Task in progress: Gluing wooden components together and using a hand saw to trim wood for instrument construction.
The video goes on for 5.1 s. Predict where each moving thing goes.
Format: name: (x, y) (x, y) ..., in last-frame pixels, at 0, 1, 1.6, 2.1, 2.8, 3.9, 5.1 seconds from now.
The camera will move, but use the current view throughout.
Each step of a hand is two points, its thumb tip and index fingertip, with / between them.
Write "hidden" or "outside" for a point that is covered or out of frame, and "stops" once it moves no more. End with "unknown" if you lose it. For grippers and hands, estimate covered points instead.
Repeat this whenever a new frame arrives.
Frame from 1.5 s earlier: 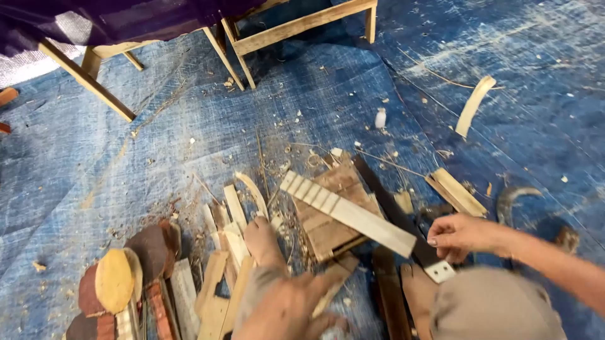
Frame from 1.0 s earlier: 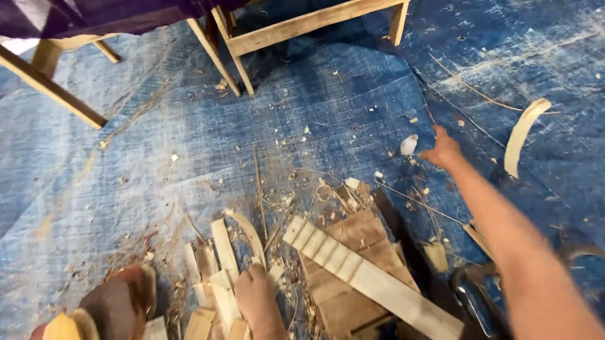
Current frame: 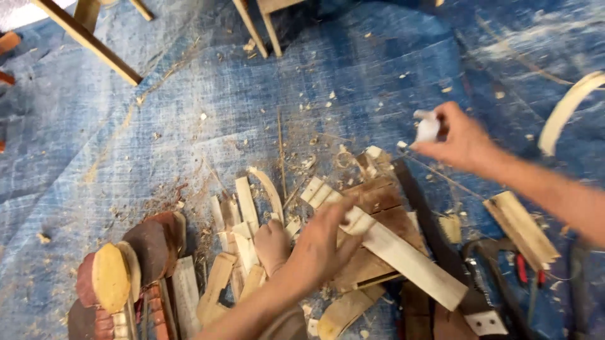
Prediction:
small white glue bottle: (426, 129) (386, 213) (388, 219) (398, 220) (392, 231) (384, 236) (393, 225)
thin wooden fret strip: hidden (368, 204) (365, 205) (365, 222) hidden hidden hidden
left hand: (362, 237)/(353, 195) (377, 207)/(373, 197) (370, 208)/(369, 200) (361, 230)/(358, 228) (350, 228)/(344, 227) (342, 230)/(340, 228) (340, 229)/(337, 229)
right hand: (420, 150)/(433, 120) (382, 233)/(384, 204) (384, 242)/(384, 218) (393, 238)/(396, 212) (396, 244)/(390, 221) (394, 249)/(379, 228) (403, 234)/(388, 215)

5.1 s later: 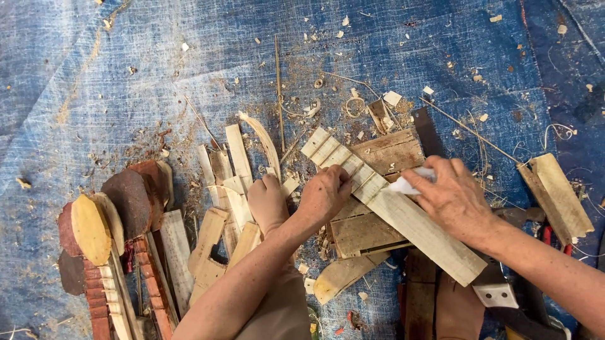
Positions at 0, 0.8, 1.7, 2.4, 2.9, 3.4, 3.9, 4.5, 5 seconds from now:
small white glue bottle: (409, 183) (407, 184) (504, 160) (495, 171) stops
thin wooden fret strip: hidden hidden hidden (379, 187) (376, 188) (375, 188) (371, 196) stops
left hand: (347, 186)/(343, 185) (345, 183)/(341, 183) (356, 191)/(359, 190) (372, 202)/(368, 199) (370, 200)/(367, 198) (365, 197)/(362, 194) (364, 219)/(363, 225) (364, 204)/(358, 217) (365, 202)/(360, 219)
right hand: (419, 193)/(404, 171) (424, 187)/(424, 157) (490, 169)/(510, 155) (446, 164)/(443, 157) (400, 192)/(383, 184) (398, 197)/(377, 191) (402, 203)/(375, 191) (400, 202)/(374, 189) (398, 201)/(378, 185)

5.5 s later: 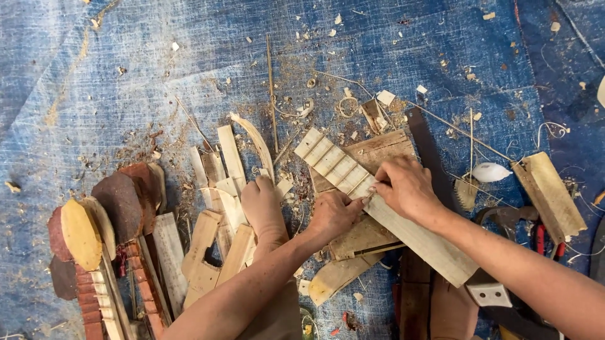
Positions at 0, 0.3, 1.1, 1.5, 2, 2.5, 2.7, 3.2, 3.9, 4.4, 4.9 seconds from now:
left hand: (364, 204)/(359, 221) (363, 203)/(359, 218) (362, 204)/(358, 221) (360, 212)/(355, 222) (359, 213)/(353, 219) (336, 196)/(339, 197) (356, 204)/(354, 197) (357, 202)/(352, 199) (356, 203)/(351, 199) (358, 203)/(352, 199) (361, 202)/(354, 199)
right hand: (375, 187)/(380, 181) (376, 186)/(381, 178) (374, 189)/(379, 178) (373, 191)/(378, 180) (372, 194)/(377, 182) (369, 196)/(377, 182) (366, 197)/(378, 183) (372, 192)/(375, 184) stops

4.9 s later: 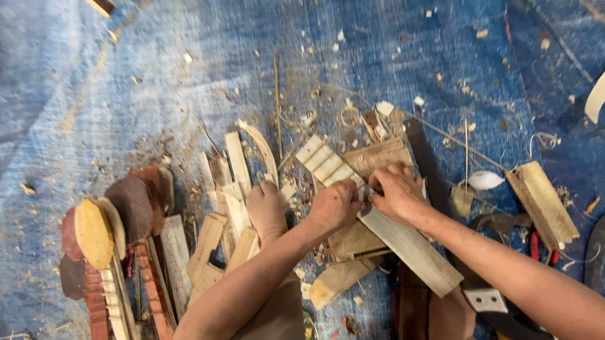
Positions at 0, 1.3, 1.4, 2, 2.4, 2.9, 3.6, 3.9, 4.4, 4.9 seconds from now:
small white glue bottle: (485, 180) (485, 180) (485, 180) (485, 180) (481, 180) (472, 176) (465, 169) (421, 185) (378, 204) (370, 206)
thin wooden fret strip: (366, 206) (360, 202) (362, 199) (366, 197) hidden hidden (342, 184) (330, 188) stops
left hand: (359, 204)/(352, 200) (351, 203)/(346, 198) (353, 202)/(348, 197) (359, 199)/(352, 195) (357, 195)/(349, 192) (345, 192)/(347, 191) (340, 197)/(344, 187) (339, 195)/(346, 190) (332, 185)/(335, 179) (334, 188)/(334, 188)
right hand: (371, 197)/(374, 187) (370, 197)/(374, 187) (372, 190)/(374, 184) (457, 214)/(463, 212) (472, 192)/(490, 173) (472, 188)/(483, 169) (458, 177)/(473, 167) (420, 199)/(421, 176) (391, 210)/(377, 195) (386, 208)/(370, 198)

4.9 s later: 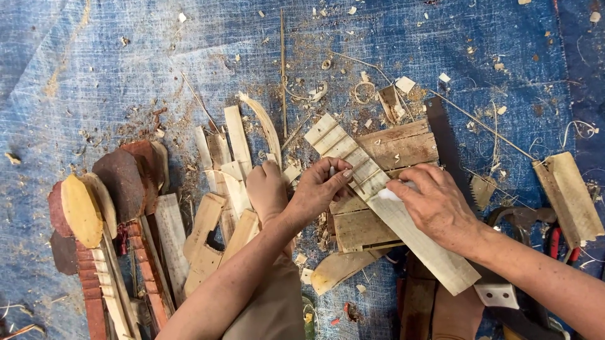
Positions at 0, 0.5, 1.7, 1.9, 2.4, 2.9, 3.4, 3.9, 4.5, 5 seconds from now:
small white glue bottle: (389, 195) (388, 192) (419, 177) (408, 183) (523, 180) (527, 185) stops
thin wooden fret strip: (338, 171) (340, 173) (344, 174) (355, 179) (362, 183) (367, 183) (376, 185) (381, 189) (378, 192) (374, 190)
left hand: (347, 172)/(347, 171) (350, 174)/(349, 172) (349, 174)/(351, 172) (352, 177)/(352, 173) (353, 182)/(355, 177) (356, 184)/(358, 177) (365, 189)/(368, 181) (368, 186)/(369, 179) (354, 212)/(352, 210) (351, 204)/(355, 206)
right hand: (403, 196)/(387, 184) (401, 195)/(383, 182) (434, 180)/(415, 169) (418, 186)/(405, 175) (518, 186)/(535, 175) (514, 191)/(552, 170) (449, 189)/(442, 180) (395, 189)/(393, 186) (400, 186)/(395, 185) (392, 182)/(388, 181)

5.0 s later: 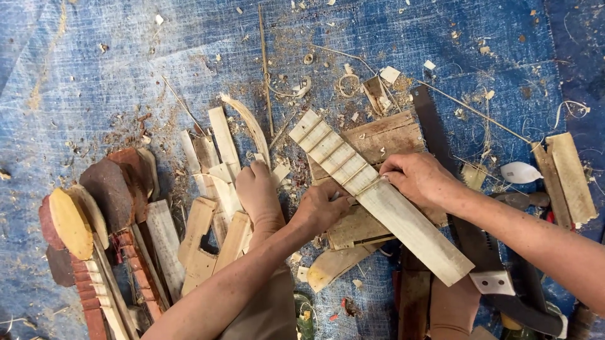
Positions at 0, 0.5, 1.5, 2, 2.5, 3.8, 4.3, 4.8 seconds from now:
left hand: (345, 202)/(349, 204) (259, 165)/(273, 179) (362, 198)/(352, 206) (360, 197)/(350, 209) (355, 196)/(342, 211) (356, 206)/(371, 189) stops
right hand: (386, 178)/(381, 177) (386, 180)/(382, 177) (381, 176)/(381, 173) (386, 175)/(383, 172) (377, 182)/(382, 175) (391, 173)/(387, 171) (392, 186)/(381, 180) (399, 188)/(379, 178)

